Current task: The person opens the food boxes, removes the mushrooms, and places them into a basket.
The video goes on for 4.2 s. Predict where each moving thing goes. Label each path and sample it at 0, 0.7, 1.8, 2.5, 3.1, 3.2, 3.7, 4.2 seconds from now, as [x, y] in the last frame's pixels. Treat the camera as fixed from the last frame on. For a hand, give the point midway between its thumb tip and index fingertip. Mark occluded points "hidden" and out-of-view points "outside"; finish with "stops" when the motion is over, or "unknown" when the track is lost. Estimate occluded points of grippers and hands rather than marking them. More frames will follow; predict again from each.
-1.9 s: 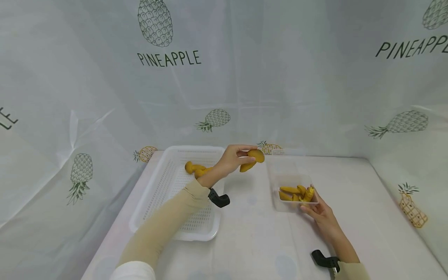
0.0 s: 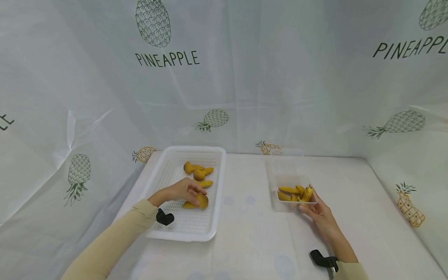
yellow mushroom: [307, 194] [307, 194] [307, 194] [307, 194] [310, 193] [310, 194] [309, 192] [305, 182]
left hand: [202, 201] [200, 188] [280, 173] [314, 189] [318, 193] [317, 193] [318, 188] [312, 176]

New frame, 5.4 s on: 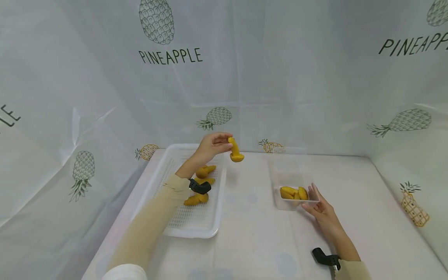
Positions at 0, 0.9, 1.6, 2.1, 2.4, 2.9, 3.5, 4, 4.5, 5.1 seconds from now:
yellow mushroom: [235, 150] [195, 180] [185, 185] [176, 188] stops
left hand: [232, 141] [194, 173] [183, 180] [180, 177] [182, 173] [201, 166] [240, 160] [283, 176] [305, 193] [302, 201]

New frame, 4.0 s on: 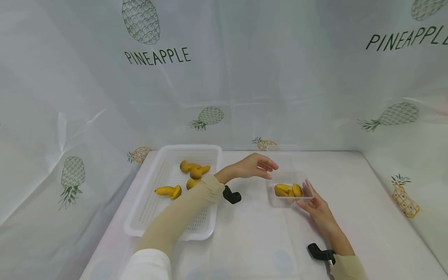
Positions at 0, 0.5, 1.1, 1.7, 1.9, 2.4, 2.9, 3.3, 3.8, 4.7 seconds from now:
yellow mushroom: [284, 193] [284, 193] [284, 193] [288, 193] [288, 193] [289, 191] [290, 187] [283, 174] [255, 161] [194, 185]
left hand: [276, 174] [299, 191] [296, 198] [296, 199] [297, 199] [300, 196] [300, 183] [291, 169] [261, 156] [199, 180]

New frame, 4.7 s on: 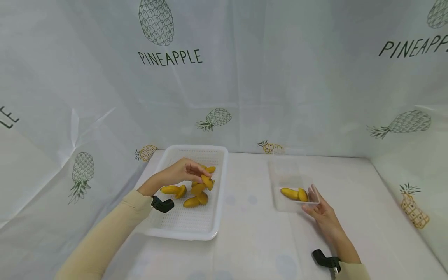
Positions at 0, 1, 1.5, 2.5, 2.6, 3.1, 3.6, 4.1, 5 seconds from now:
yellow mushroom: [203, 184] [198, 213] [201, 221] stops
yellow mushroom: [295, 194] [295, 194] [295, 194] [295, 194] [295, 194] [295, 194] [295, 194] [303, 192] [305, 193]
left hand: [206, 180] [200, 212] [205, 197] [282, 173] [288, 175] [306, 186] [311, 190] [310, 196] [312, 195]

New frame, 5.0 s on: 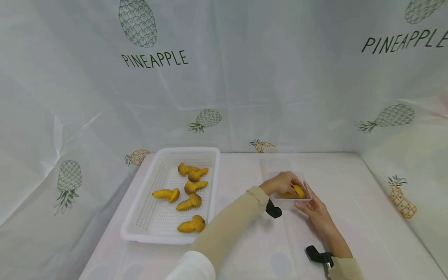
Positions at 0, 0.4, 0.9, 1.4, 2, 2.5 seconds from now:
yellow mushroom: [294, 191] [296, 184] [283, 170] [243, 162] [197, 184] [178, 202]
left hand: [304, 192] [307, 184] [292, 168] [250, 158] [200, 181] [181, 202]

